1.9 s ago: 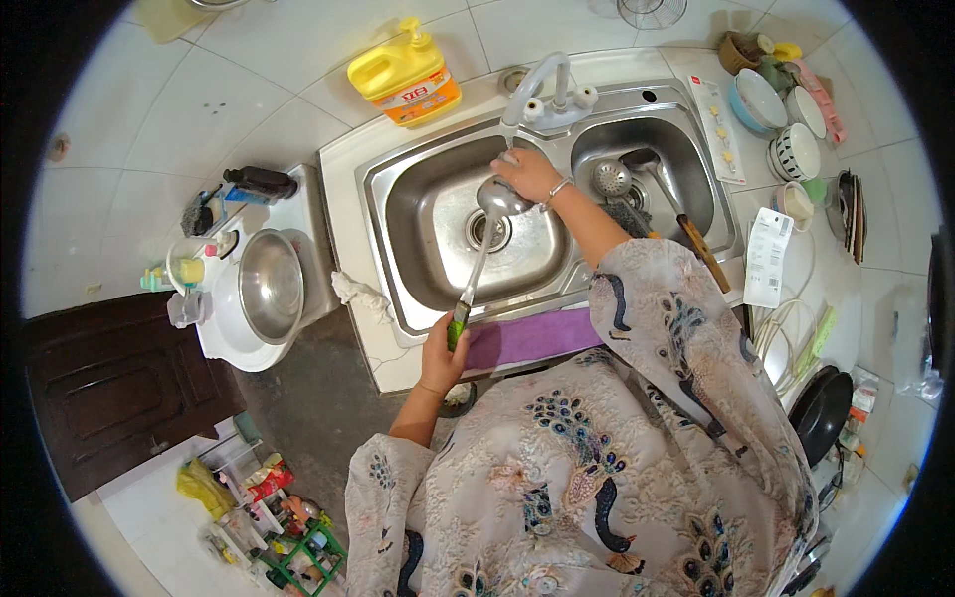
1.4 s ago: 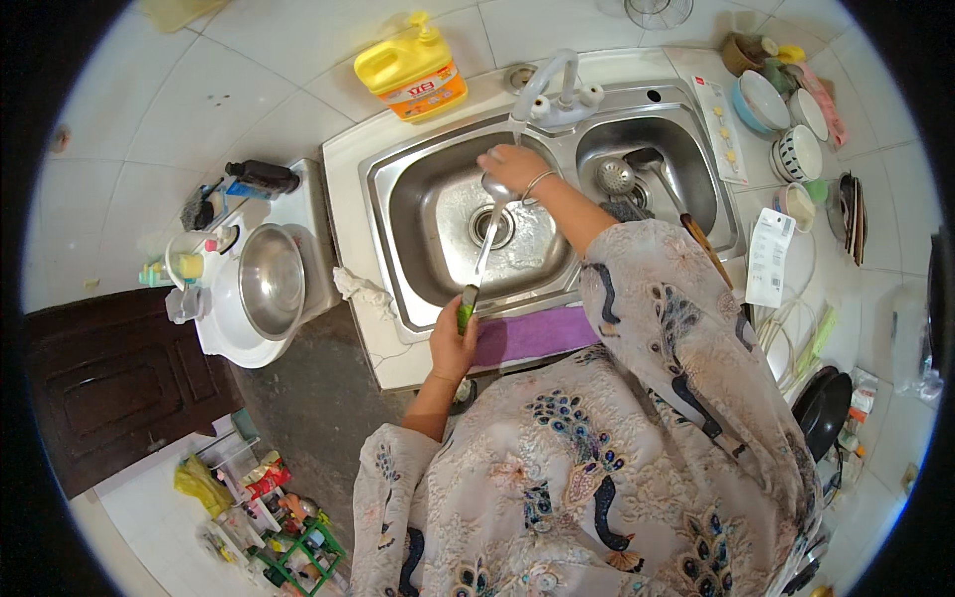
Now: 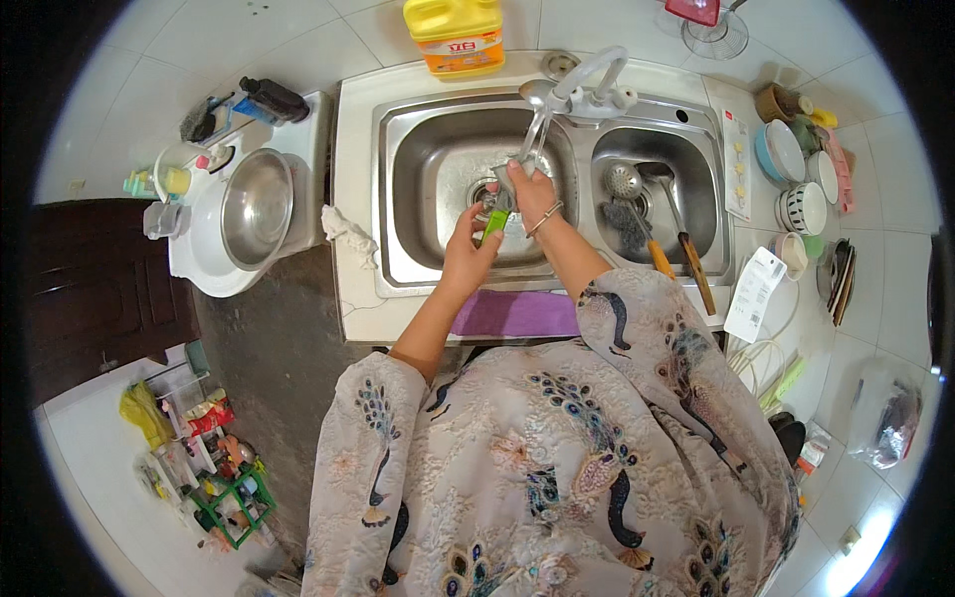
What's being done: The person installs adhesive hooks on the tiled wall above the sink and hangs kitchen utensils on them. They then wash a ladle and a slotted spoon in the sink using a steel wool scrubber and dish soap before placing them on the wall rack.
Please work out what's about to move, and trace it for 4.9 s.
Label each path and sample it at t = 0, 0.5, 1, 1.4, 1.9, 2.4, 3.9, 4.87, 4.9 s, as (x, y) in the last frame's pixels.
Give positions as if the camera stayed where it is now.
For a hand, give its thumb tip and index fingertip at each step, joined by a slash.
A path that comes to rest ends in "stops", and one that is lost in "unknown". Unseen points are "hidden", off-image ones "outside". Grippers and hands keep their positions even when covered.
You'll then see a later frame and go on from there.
steel ladle with green handle: (519, 164) (510, 180) (516, 171) (513, 182) (489, 198) (487, 193) (461, 183) (476, 174) (475, 174)
steel wool scrubber: (624, 224) (624, 224) (624, 224) (624, 224) hidden hidden (475, 138) (497, 26) (500, 26)
left hand: (499, 231)/(493, 222) (467, 218)/(484, 238) (480, 216)/(498, 235) (471, 216)/(495, 236) (447, 235)/(469, 254) (453, 220)/(466, 238) (424, 195)/(442, 200) (435, 195)/(448, 202) (434, 195)/(448, 203)
right hand: (510, 164)/(503, 175) (487, 198)/(483, 207) (491, 184)/(497, 194) (544, 168)/(537, 179) (567, 97)/(566, 94) (560, 180)/(562, 162) (492, 112)/(485, 106) outside/(481, 3) outside/(481, 3)

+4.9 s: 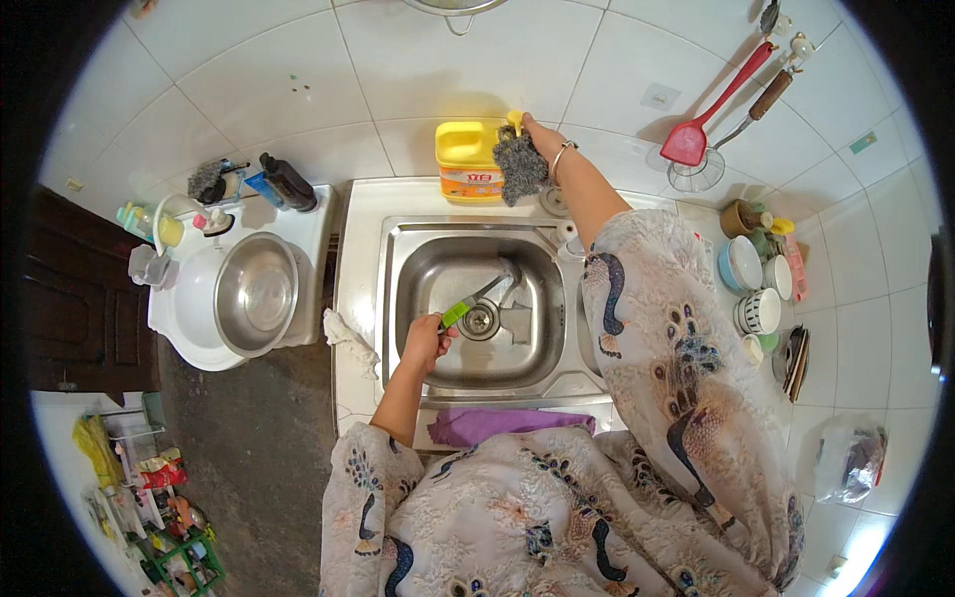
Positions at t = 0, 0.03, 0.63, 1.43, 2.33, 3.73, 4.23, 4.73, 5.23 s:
steel ladle with green handle: (476, 298) (475, 298) (478, 298) (478, 304) (483, 308) (485, 305) (486, 302) (466, 297) (457, 306)
steel wool scrubber: (518, 164) (520, 164) (527, 166) (498, 293) (471, 312) (470, 307) (464, 306) (501, 293) (500, 294)
left hand: (437, 314)/(448, 322) (437, 314)/(448, 323) (439, 314)/(450, 323) (442, 317)/(455, 328) (440, 340)/(450, 349) (437, 334)/(444, 337) (435, 331)/(445, 335) (417, 306)/(423, 310) (399, 322)/(395, 325)
right hand: (524, 111)/(504, 135) (523, 111)/(503, 135) (517, 116)/(516, 144) (508, 283)/(493, 267) (468, 330)/(463, 326) (466, 317)/(462, 315) (463, 318)/(460, 317) (513, 266)/(492, 273) (510, 283)/(495, 281)

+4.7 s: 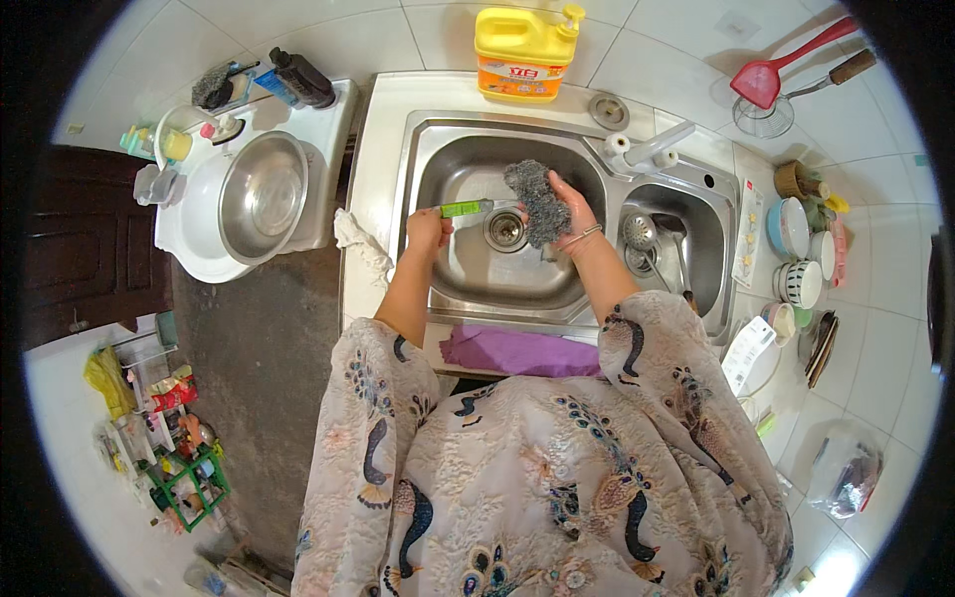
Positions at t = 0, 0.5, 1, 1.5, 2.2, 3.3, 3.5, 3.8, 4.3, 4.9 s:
steel ladle with green handle: (495, 204) (484, 213) (529, 213) (529, 213) (529, 213) (529, 213) (529, 213) (500, 237) (505, 225) (516, 222)
steel wool scrubber: (537, 201) (535, 203) (552, 96) (537, 70) (529, 63) (530, 64) (519, 108) (533, 209) (536, 216) (481, 223)
left hand: (439, 210)/(445, 216) (417, 227)/(413, 230) (523, 40)/(544, 17) (532, 15)/outside (515, 50)/(512, 43) (529, 26)/(560, 17) (470, 57)/(485, 40) (462, 266)/(454, 257) (462, 249)/(463, 245) (469, 256)/(476, 268)
right hand: (553, 174)/(528, 180) (548, 193)/(531, 189) (567, 91)/(560, 74) (557, 62)/(547, 52) (544, 75)/(546, 64) (547, 60)/(548, 64) (527, 106)/(531, 105) (539, 200)/(534, 194) (551, 200)/(536, 195) (487, 245)/(487, 232)

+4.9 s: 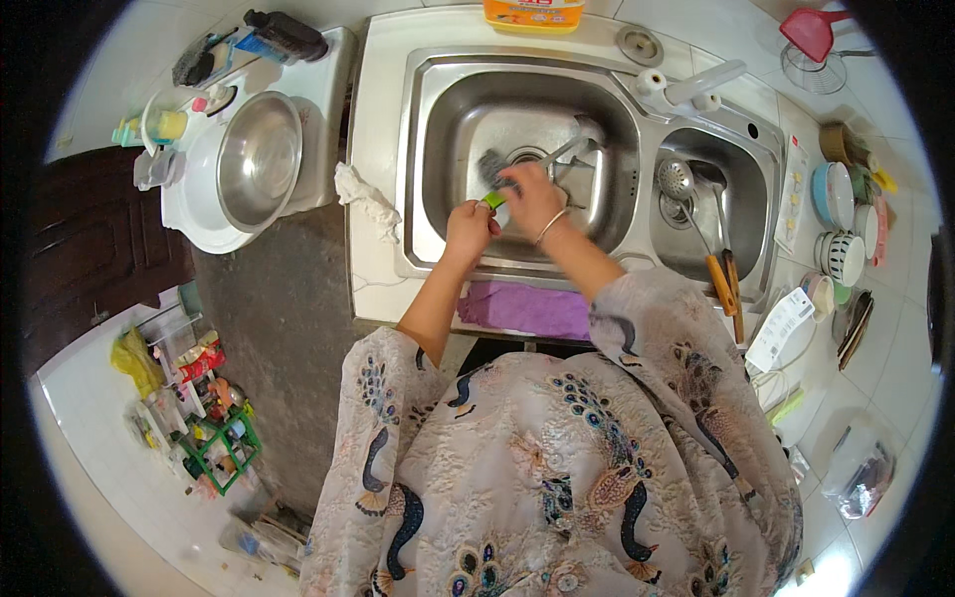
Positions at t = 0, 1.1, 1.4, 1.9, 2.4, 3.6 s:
steel wool scrubber: (498, 169) (521, 167) (510, 174) (523, 163) stops
right hand: (506, 192)/(505, 178) (524, 193)/(526, 181) (518, 195)/(519, 183) (525, 190)/(525, 178) (521, 188)/(522, 177) (532, 180)/(528, 174)

